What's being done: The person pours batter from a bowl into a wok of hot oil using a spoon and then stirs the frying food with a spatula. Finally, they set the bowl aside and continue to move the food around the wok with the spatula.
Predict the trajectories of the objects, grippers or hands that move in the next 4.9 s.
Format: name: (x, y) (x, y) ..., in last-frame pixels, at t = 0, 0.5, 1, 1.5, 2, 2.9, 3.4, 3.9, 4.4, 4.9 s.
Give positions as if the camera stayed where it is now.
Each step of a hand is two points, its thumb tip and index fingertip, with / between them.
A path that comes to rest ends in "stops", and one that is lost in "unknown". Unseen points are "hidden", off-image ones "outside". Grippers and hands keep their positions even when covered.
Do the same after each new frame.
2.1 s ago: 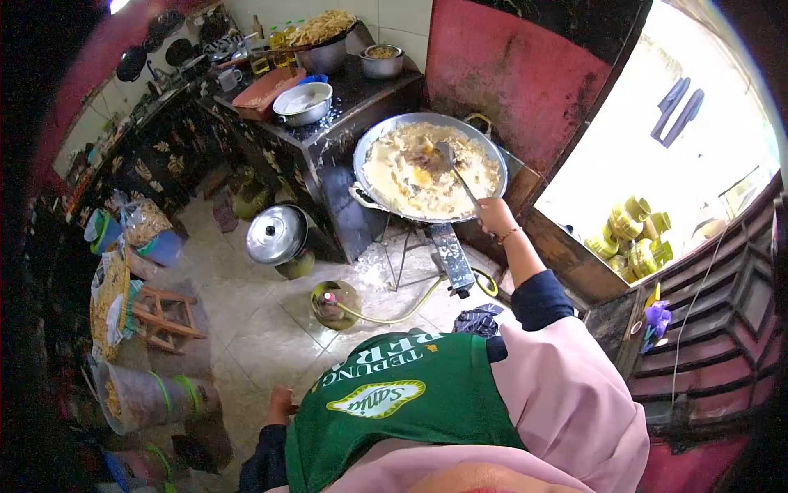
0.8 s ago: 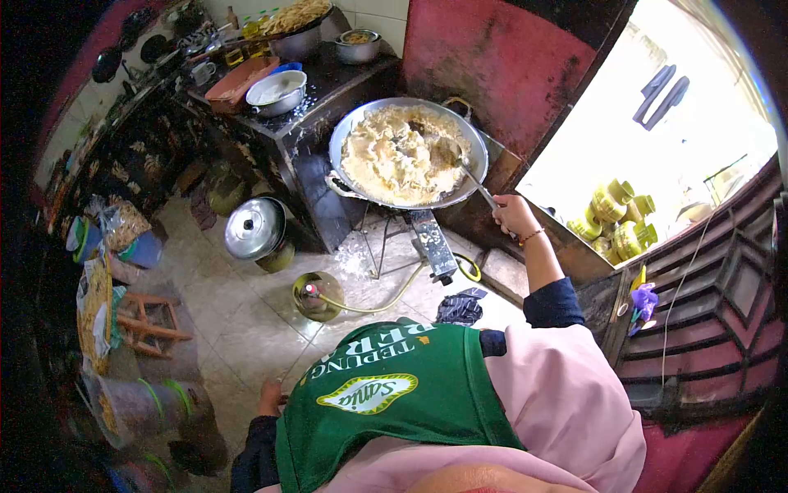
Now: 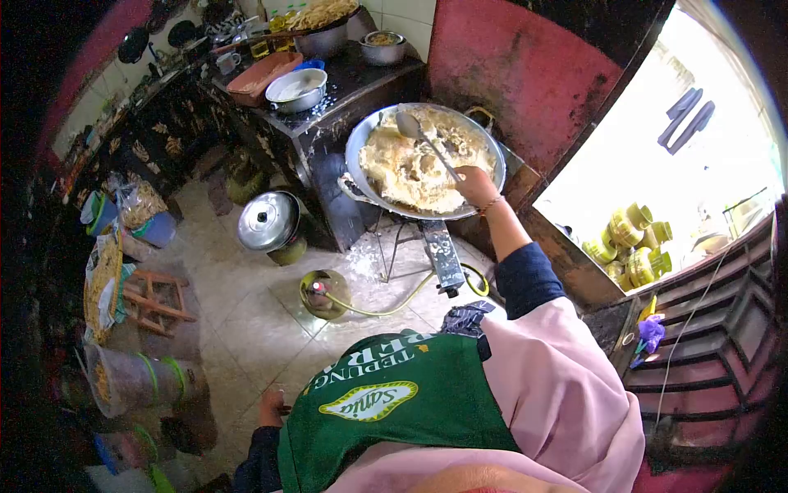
long metal spatula: (432, 147) (501, 173) (509, 148) (512, 188) (492, 218) (432, 180) (487, 194) (479, 228) (478, 228) (504, 193)
left hand: (286, 397)/(283, 395) (299, 384)/(294, 376) (307, 390)/(306, 384) (294, 383)/(292, 382) (283, 395)/(281, 392) (279, 390)/(283, 391) (284, 394)/(278, 384) (286, 380)/(285, 373) (287, 371)/(285, 363) (285, 381)/(286, 381)
right hand: (459, 185)/(455, 173) (530, 214)/(524, 204) (528, 185)/(525, 182) (531, 209)/(532, 213) (511, 232)/(507, 237) (453, 245)/(453, 229) (502, 251)/(504, 229) (513, 285)/(512, 265) (514, 279)/(507, 261) (537, 236)/(527, 220)

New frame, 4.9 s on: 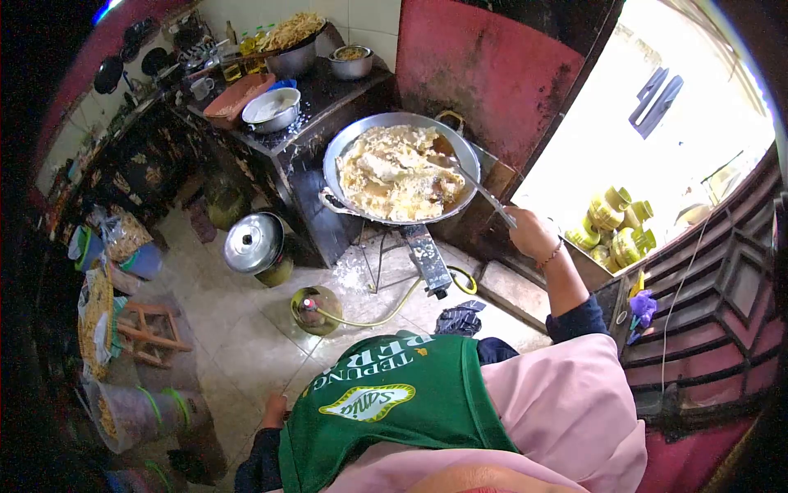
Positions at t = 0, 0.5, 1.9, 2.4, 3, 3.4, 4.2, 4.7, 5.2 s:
long metal spatula: (479, 189) (456, 173) (400, 166) (441, 194) (453, 215) (491, 222) (452, 190) (433, 183) (421, 183)
left hand: (286, 398)/(287, 399) (286, 402)/(286, 403) (287, 416)/(286, 416) (299, 411)/(294, 408) (301, 388)/(296, 386) (295, 397)/(290, 392) (284, 396)/(281, 388) (279, 402)/(279, 402) (284, 407)/(284, 410)
right hand: (515, 225)/(504, 212) (472, 193)/(469, 187) (426, 199)/(423, 187) (485, 232)/(477, 215) (501, 248)/(486, 231) (545, 257)/(530, 237) (483, 239)/(481, 222) (481, 229)/(473, 210) (450, 220)/(446, 209)

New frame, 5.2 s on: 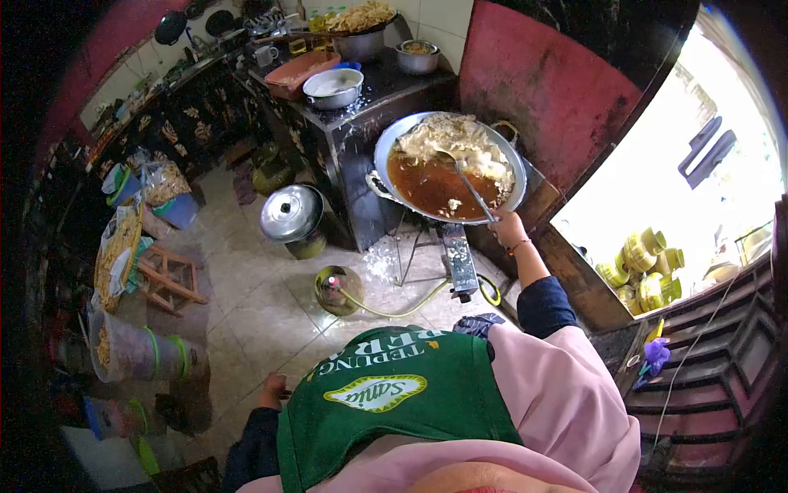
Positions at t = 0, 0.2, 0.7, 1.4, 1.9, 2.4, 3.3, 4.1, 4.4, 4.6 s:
long metal spatula: (469, 185) (476, 205) (509, 208) (472, 184) (436, 186) (489, 215) (461, 208) (472, 167) (473, 197) (474, 192)
left hand: (286, 375)/(286, 378) (289, 375)/(288, 379) (289, 361)/(288, 363) (287, 373)/(285, 373) (293, 389)/(289, 385) (287, 370)/(287, 364) (282, 369)/(280, 368) (277, 388)/(278, 387) (281, 394)/(283, 386) (287, 388)/(284, 378)
right hand: (491, 226)/(489, 215) (497, 239)/(495, 227) (542, 269)/(540, 251) (495, 216)/(489, 207) (461, 225)/(458, 211) (525, 273)/(520, 253) (490, 273)/(492, 253) (485, 206)/(484, 197) (487, 230)/(485, 218) (501, 234)/(498, 219)

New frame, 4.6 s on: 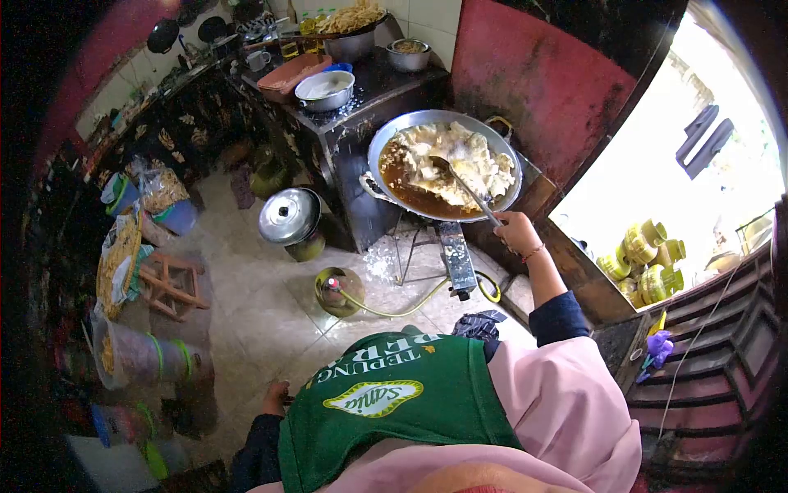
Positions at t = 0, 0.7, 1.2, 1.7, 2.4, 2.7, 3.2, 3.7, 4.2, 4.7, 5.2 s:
long metal spatula: (468, 190) (434, 151) (466, 152) (476, 195) (469, 189) (522, 176) (509, 212) (489, 189) (505, 199) (468, 188) (495, 167)
left hand: (289, 390)/(286, 381) (290, 400)/(286, 401) (289, 395)/(284, 394) (292, 392)/(288, 391) (288, 387)/(286, 381) (289, 388)/(288, 382) stops
right hand: (496, 231)/(493, 216) (457, 195)/(456, 181) (480, 197)/(481, 184) (498, 207)/(494, 202) (493, 226)/(490, 214) (528, 217)/(529, 206) (541, 259)/(535, 241) (519, 231)/(511, 219) (539, 229)/(532, 223) (504, 228)/(497, 215) (527, 197)/(518, 187)

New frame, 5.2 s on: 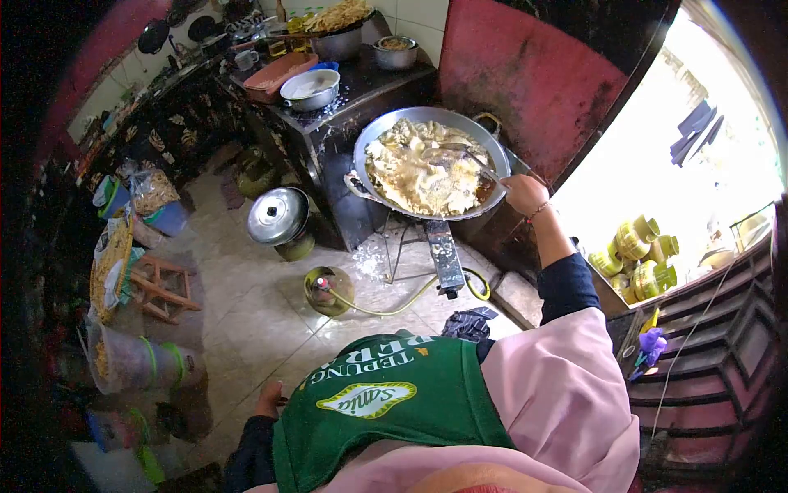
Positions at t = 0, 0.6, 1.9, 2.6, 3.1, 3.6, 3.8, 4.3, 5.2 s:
long metal spatula: (480, 164) (474, 194) (467, 211) (477, 201) (483, 211) (440, 197) (449, 209) (440, 198) (443, 177)
left hand: (283, 387)/(283, 382) (281, 385)/(281, 382) (280, 402)/(277, 399) (273, 391)/(270, 388) (261, 390)/(261, 391) (261, 401)/(259, 398) (264, 407)/(262, 403) (265, 402)/(263, 401) (259, 421)/(259, 418)
right hand: (513, 194)/(504, 184) (520, 241)/(507, 221) (499, 267)/(492, 247) (489, 265)/(492, 247) (485, 264)/(489, 248) (438, 225)/(438, 219) (450, 227)/(447, 224) (445, 247)/(448, 231) (452, 239)/(452, 221)

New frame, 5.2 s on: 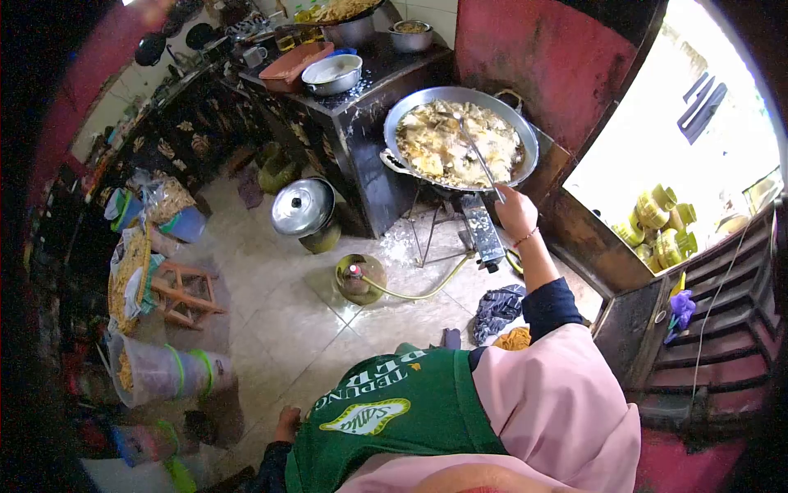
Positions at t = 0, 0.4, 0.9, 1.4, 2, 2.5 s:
long metal spatula: (477, 150) (472, 159) (479, 182) (479, 182) (479, 182) (480, 159)
left hand: (299, 418)/(299, 414) (298, 413)/(297, 411) (287, 425)/(284, 423) (291, 428)/(289, 426) (300, 423)/(292, 420) (314, 407)/(310, 407)
right hand: (500, 204)/(498, 187) (492, 201)/(488, 188) (500, 265)/(501, 265) (492, 271)/(495, 269) (496, 266)/(499, 266) (509, 185)/(506, 178)

